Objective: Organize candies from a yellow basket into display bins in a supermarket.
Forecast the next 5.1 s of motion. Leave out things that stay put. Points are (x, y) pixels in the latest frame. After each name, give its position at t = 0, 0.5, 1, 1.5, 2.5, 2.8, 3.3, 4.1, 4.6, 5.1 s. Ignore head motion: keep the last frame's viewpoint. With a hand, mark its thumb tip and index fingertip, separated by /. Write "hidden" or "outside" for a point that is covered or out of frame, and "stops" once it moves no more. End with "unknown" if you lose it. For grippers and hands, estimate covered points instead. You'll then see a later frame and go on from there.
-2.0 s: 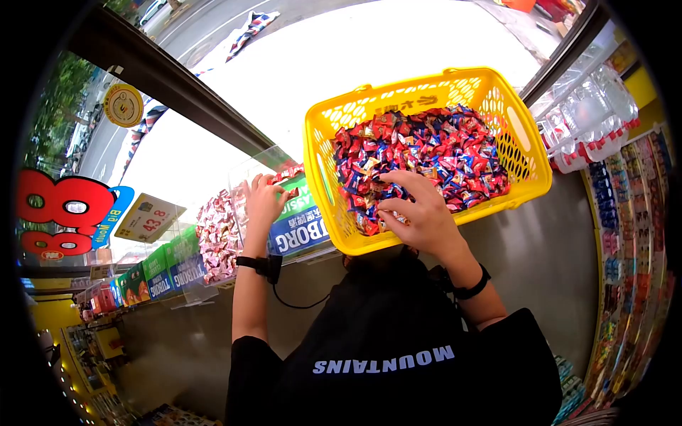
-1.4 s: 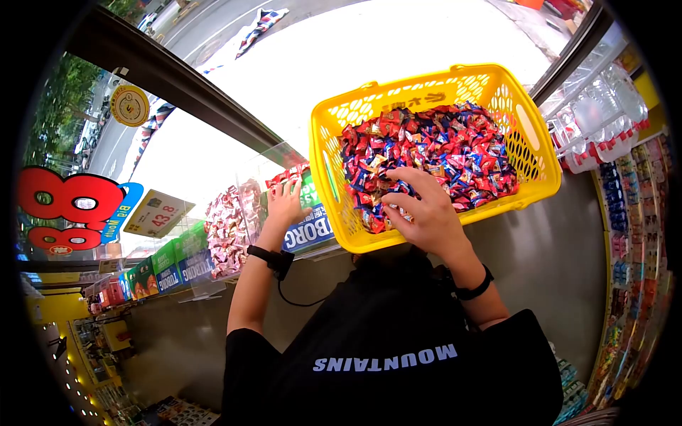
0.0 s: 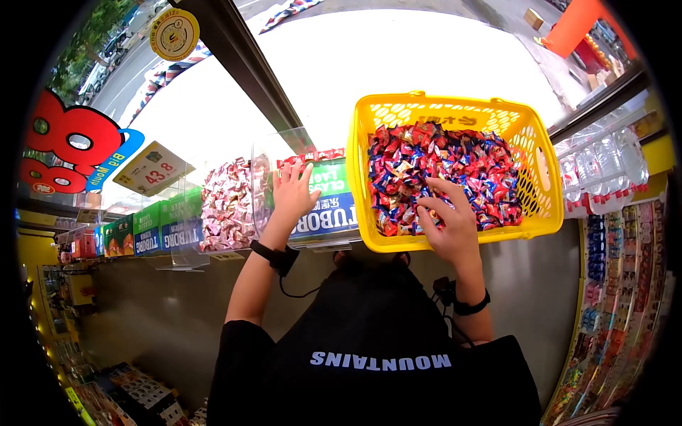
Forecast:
pink and white wrapped candy: hidden hidden hidden hidden hidden (455, 189) (470, 195) (373, 209) (234, 224) hidden
left hand: (317, 193)/(308, 163) (348, 199)/(348, 164) (385, 227)/(394, 202) (420, 224)/(426, 192) (444, 218)/(447, 195) (445, 219)/(445, 197) (448, 222)/(447, 199) (368, 214)/(368, 202) (245, 225)/(241, 220) (253, 203)/(243, 192)
right hand: (421, 211)/(422, 202) (427, 206)/(426, 190) (434, 205)/(431, 187) (470, 217)/(474, 204) (508, 190)/(508, 182) (465, 220)/(469, 205) (480, 200)/(480, 194) (467, 224)/(468, 213) (436, 223)/(433, 215) (438, 221)/(434, 210)

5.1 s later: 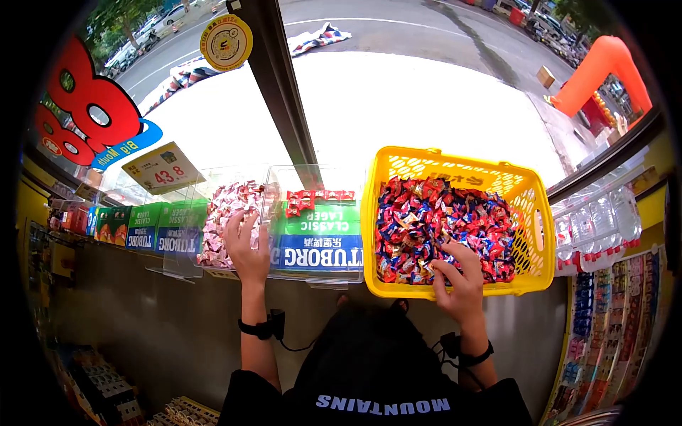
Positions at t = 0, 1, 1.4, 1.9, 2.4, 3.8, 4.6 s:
red wrapped candy: hidden hidden hidden (510, 227) (493, 275) (318, 216) hidden
left hand: (262, 229)/(255, 216) (514, 218)/(525, 211) (487, 228)/(486, 217) (509, 231)/(505, 220) (484, 280)/(495, 268) (325, 220)/(320, 206) (400, 260)/(404, 223)
right hand: (438, 272)/(436, 263) (520, 264)/(524, 256) (520, 265)/(525, 259) (518, 267)/(527, 256) (495, 281)/(500, 271) (416, 276)/(418, 264) (435, 198)/(433, 196)

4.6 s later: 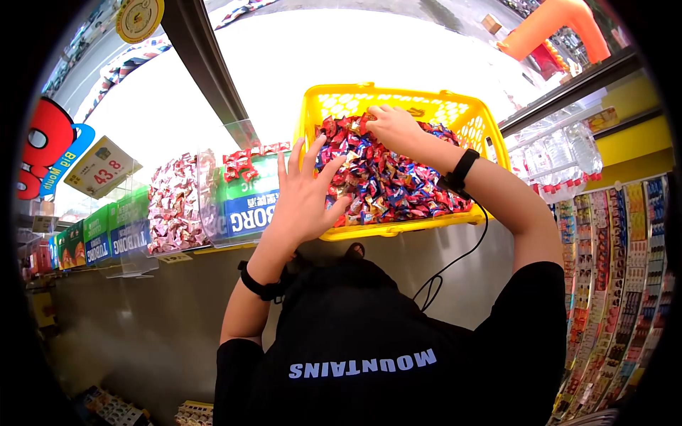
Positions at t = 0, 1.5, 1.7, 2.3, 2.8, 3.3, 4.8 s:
red wrapped candy: (365, 124) (344, 205) (336, 207) (253, 172) hidden hidden hidden
red wrapped candy: hidden hidden hidden hidden hidden (379, 170) (364, 197)
left hand: (344, 199)/(341, 158) (330, 205)/(326, 202) (324, 208)/(318, 205) (257, 174)/(249, 169) (323, 163)/(325, 141) (368, 180)/(369, 175) (354, 201)/(348, 193)
right hand: (375, 133)/(373, 131) (353, 213)/(355, 193) (347, 214)/(347, 195) (354, 208)/(351, 183) (395, 193)/(403, 171) (406, 188)/(414, 170) (367, 208)/(374, 195)

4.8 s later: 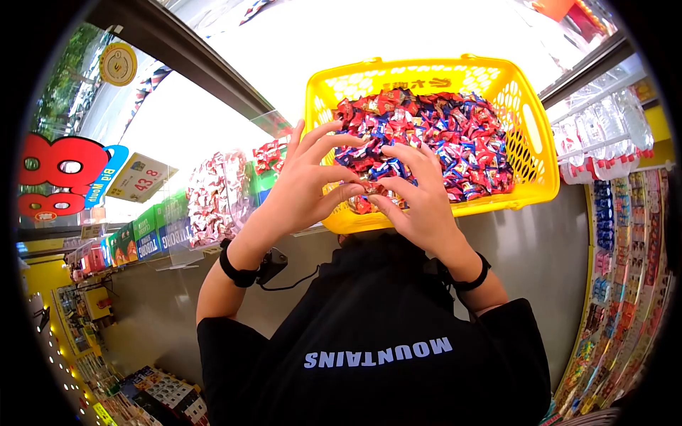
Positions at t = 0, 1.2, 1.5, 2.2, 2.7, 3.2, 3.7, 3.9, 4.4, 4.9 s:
pink and white wrapped candy: hidden hidden hidden hidden (409, 181) (339, 217) (238, 200) (209, 208) hidden hidden
left hand: (357, 193)/(352, 185) (237, 188)/(231, 178) (277, 192)/(270, 181) (287, 197)/(281, 191) (286, 196)/(282, 188) (339, 231)/(334, 207) (235, 206)/(231, 205) (208, 213)/(207, 213) (212, 202)/(206, 191) (248, 199)/(239, 179)
right hand: (375, 199)/(381, 185) (388, 179)/(389, 165) (383, 178)/(378, 163) (388, 159)/(391, 153) (412, 184)/(419, 177) (345, 220)/(352, 210) (352, 207)/(348, 191) (352, 200)/(345, 184) (354, 191)/(349, 177) (359, 188)/(354, 170)

